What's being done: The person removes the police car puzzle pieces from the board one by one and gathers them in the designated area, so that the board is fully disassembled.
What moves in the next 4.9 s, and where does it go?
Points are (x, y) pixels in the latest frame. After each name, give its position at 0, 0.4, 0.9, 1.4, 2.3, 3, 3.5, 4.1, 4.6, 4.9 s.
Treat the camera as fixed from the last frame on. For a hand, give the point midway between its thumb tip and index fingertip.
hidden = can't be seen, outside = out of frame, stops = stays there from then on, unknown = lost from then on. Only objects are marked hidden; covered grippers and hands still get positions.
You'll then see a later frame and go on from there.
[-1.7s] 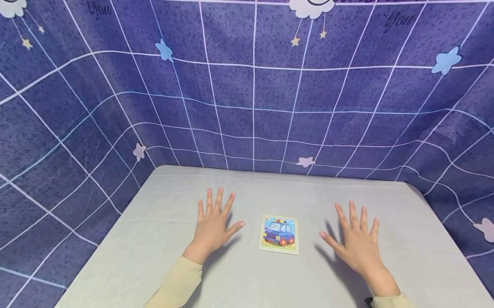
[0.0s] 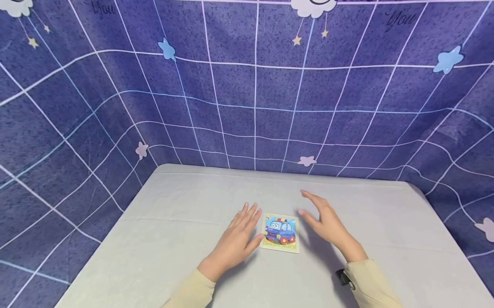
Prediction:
light blue sky corner puzzle piece with yellow spot: (271, 222) (271, 222) (271, 222) (271, 222) (270, 221) (271, 221) (271, 219) (270, 219) (270, 218) (279, 213)
left hand: (256, 222) (264, 233) (271, 245) (273, 251) unknown
right hand: (296, 201) (287, 203) (276, 210) (269, 215) (265, 221) (265, 221) (265, 221) (265, 220) (266, 218) (275, 213)

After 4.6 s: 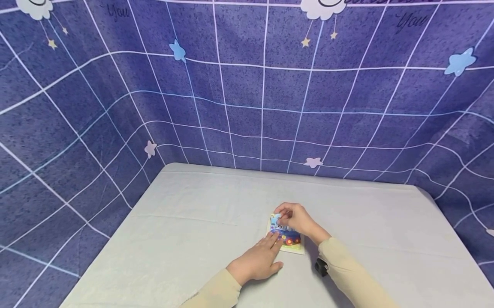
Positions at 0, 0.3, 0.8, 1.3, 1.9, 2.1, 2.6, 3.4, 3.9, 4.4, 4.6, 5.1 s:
light blue sky corner puzzle piece with yellow spot: (276, 218) (285, 214) (304, 211) (311, 216) stops
right hand: (272, 218) (281, 213) (300, 210) (308, 215) (309, 216) (309, 216) (300, 213) (278, 222) stops

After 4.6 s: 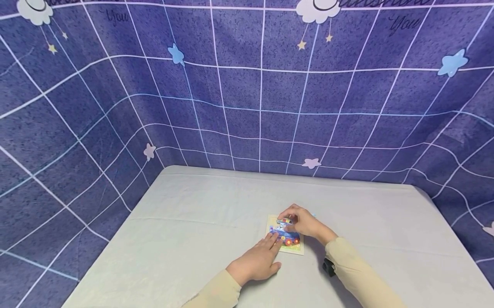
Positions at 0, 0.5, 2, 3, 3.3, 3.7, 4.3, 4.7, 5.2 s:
puzzle piece with red and yellow siren lights: (286, 222) (286, 221) (317, 212) (328, 218) stops
right hand: (277, 224) (277, 225) (312, 209) (321, 216) (320, 215) (302, 215) (290, 226) stops

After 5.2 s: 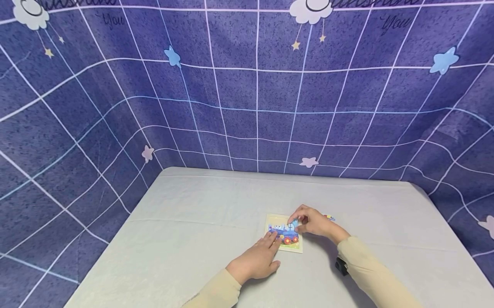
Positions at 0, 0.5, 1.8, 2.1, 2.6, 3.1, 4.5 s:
light blue sky corner puzzle piece: (295, 223) (295, 222) (314, 210) (326, 211) (341, 217) (342, 218) hidden
right hand: (287, 227) (289, 223) (310, 207) (322, 208) (337, 213) (338, 216) (307, 208)

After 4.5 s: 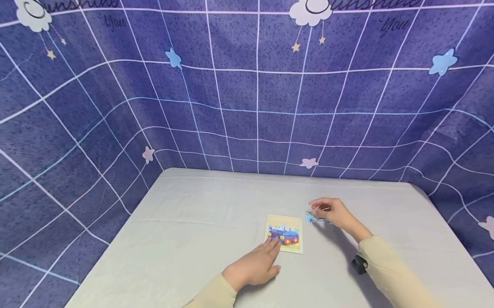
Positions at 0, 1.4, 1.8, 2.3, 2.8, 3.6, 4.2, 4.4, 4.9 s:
puzzle piece with car's eye and dark blue hood: (274, 231) (274, 230) (274, 229) (276, 225) (299, 219) (313, 231) stops
right hand: (307, 208) (269, 229) (269, 229) (272, 223) (296, 218) (309, 229) (309, 230) (309, 227) (287, 225)

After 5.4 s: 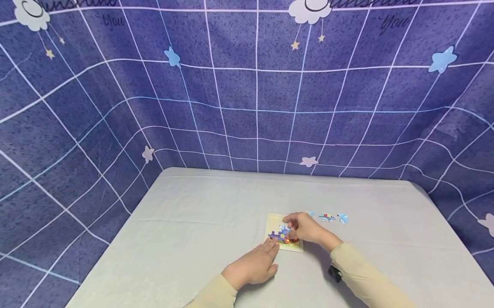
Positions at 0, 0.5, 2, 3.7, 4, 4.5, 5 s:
puzzle piece with blue car windshield and headlight: (284, 231) (285, 229) (312, 220) (329, 231) stops
right hand: (280, 229) (280, 230) (310, 218) (324, 228) (310, 224) (289, 230) (288, 232)

